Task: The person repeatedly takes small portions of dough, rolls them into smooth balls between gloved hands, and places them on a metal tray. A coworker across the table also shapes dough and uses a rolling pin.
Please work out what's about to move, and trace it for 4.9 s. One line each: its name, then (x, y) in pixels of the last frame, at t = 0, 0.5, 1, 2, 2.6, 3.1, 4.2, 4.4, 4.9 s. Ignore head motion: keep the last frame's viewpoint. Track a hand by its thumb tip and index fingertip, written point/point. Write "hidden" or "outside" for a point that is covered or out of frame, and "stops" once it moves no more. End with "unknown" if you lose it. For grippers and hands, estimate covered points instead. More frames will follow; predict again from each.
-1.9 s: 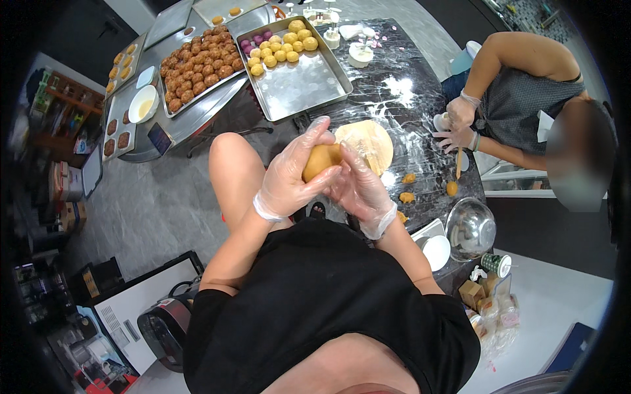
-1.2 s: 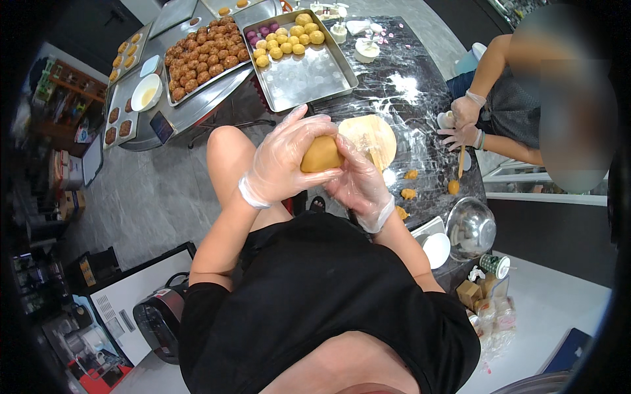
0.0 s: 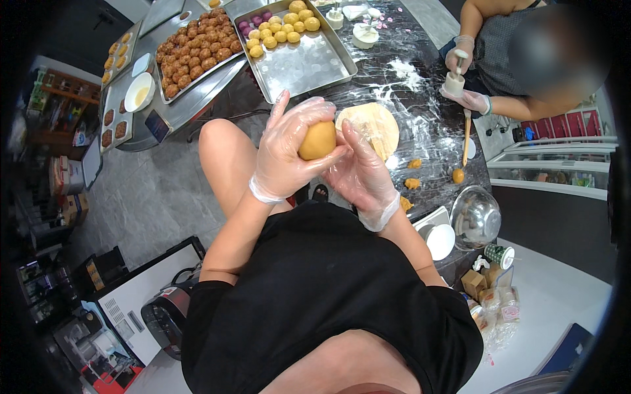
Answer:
golden filled dough ball: (317, 140) (324, 135) (327, 133) (323, 131) (330, 131) (337, 129) (341, 167) (339, 164) (343, 159)
left hand: (343, 153)/(328, 115) (345, 133)/(340, 112) (320, 106)/(336, 102) (309, 113)/(333, 106) (313, 120)/(330, 105) (328, 130)/(337, 104) (347, 162)/(354, 140) (350, 158)/(350, 137) (346, 173)/(351, 137)
right hand: (343, 125)/(318, 119) (348, 119)/(322, 113) (348, 119)/(323, 110) (345, 123)/(321, 112) (352, 121)/(330, 111) (357, 120)/(334, 112) (321, 195)/(324, 133) (317, 187)/(322, 132) (317, 182)/(329, 136)

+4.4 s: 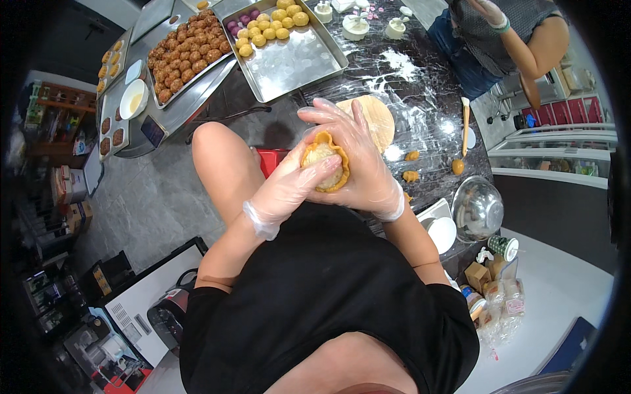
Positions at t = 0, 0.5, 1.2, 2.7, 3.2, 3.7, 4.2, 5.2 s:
golden filled dough ball: (325, 163) (329, 157) (319, 170) (317, 150) (318, 161) (318, 148) (310, 150) (332, 151)
left hand: (336, 157)/(337, 134) (332, 172)/(338, 134) (330, 165)/(337, 149) (316, 145)/(330, 127) (315, 150)/(336, 142) (307, 129)/(333, 121) (310, 147)/(325, 123) (317, 144)/(336, 126)
right hand: (304, 187)/(306, 131) (303, 182)/(313, 135) (301, 192)/(300, 149) (303, 175)/(305, 111) (326, 149)/(299, 128) (304, 167)/(312, 111) (296, 166)/(298, 109) (310, 177)/(314, 122)

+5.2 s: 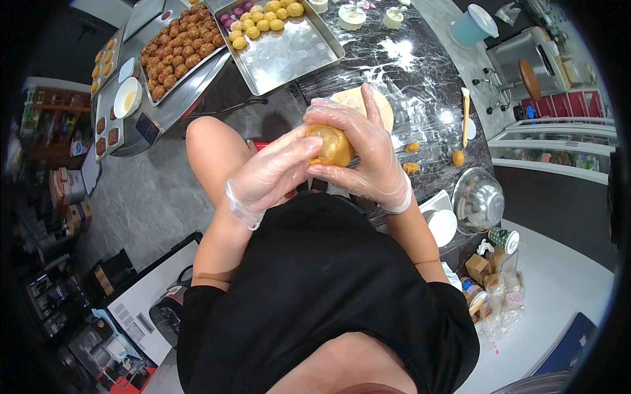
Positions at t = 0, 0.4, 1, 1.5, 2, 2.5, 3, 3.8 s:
golden filled dough ball: (329, 146) (322, 151) (317, 144) (330, 145) (335, 137) (339, 133) (344, 124) (348, 127)
left hand: (314, 139)/(334, 119) (323, 149)/(334, 119) (311, 136)/(328, 110) (316, 130)/(335, 111) (294, 108)/(336, 101) (309, 110)/(342, 98) (320, 109)/(343, 94) (328, 104)/(350, 96)
right hand: (307, 173)/(310, 116) (302, 176)/(299, 114) (316, 132)/(304, 103) (309, 171)/(309, 112) (308, 158)/(321, 106) (305, 154)/(330, 96) (311, 131)/(329, 86) (322, 126)/(333, 77)

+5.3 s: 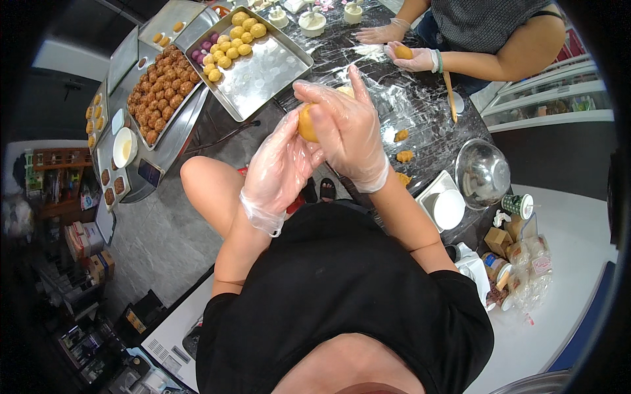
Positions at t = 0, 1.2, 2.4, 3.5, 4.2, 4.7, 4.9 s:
golden filled dough ball: (313, 123) (312, 127) (315, 122) (313, 133) (313, 123) (323, 133) (316, 126)
left hand: (280, 118)/(314, 103) (281, 114)/(309, 97) (287, 112)/(311, 93) (287, 112)/(316, 98) (285, 108)/(313, 86) (297, 115)/(323, 99) (288, 110)/(317, 95)
right hand: (304, 127)/(300, 87) (291, 139)/(286, 96) (305, 116)/(297, 88) (307, 115)/(296, 108) (318, 113)/(315, 79) (326, 109)/(299, 93) (312, 116)/(299, 94)

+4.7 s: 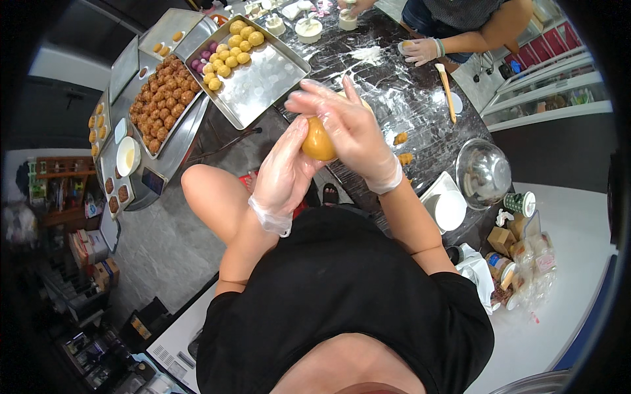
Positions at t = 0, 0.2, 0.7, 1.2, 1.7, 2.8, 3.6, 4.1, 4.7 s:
golden filled dough ball: (319, 139) (312, 133) (314, 131) (311, 126) (314, 128) (316, 138) (310, 136) (310, 136) hidden
left hand: (294, 122)/(319, 105) (284, 118)/(313, 102) (284, 114)/(311, 98) (283, 111)/(310, 92) (287, 115)/(316, 99) (289, 119)/(317, 104) (278, 111)/(313, 97) (285, 113)/(321, 106) (287, 119)/(329, 109)
right hand: (321, 115)/(294, 101) (307, 123)/(294, 102) (301, 127)/(292, 98) (313, 114)/(304, 87) (316, 114)/(295, 94) (308, 130)/(293, 103) (283, 148)/(295, 97) (319, 97)/(306, 77) (283, 158)/(276, 145)

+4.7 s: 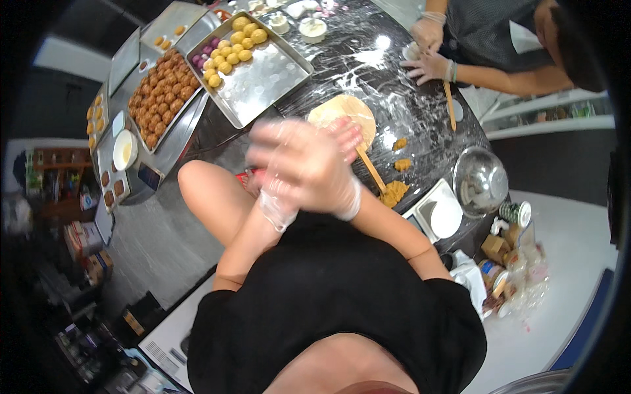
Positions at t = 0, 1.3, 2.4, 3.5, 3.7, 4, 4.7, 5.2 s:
golden filled dough ball: hidden hidden hidden (307, 160) (339, 145) (342, 141) (316, 152) (343, 140)
left hand: (290, 123)/(332, 115) (275, 127)/(302, 117) (281, 143)/(315, 130) (284, 124)/(325, 111) (296, 123)/(331, 123) (288, 126)/(328, 124) (308, 104)/(346, 105) (302, 108)/(343, 102)
right hand: (285, 164)/(278, 151) (268, 184)/(244, 175) (270, 189)/(263, 175) (291, 200)/(282, 184) (324, 151)/(323, 125) (322, 148)/(323, 123) (301, 177)/(300, 154) (325, 153)/(324, 132)

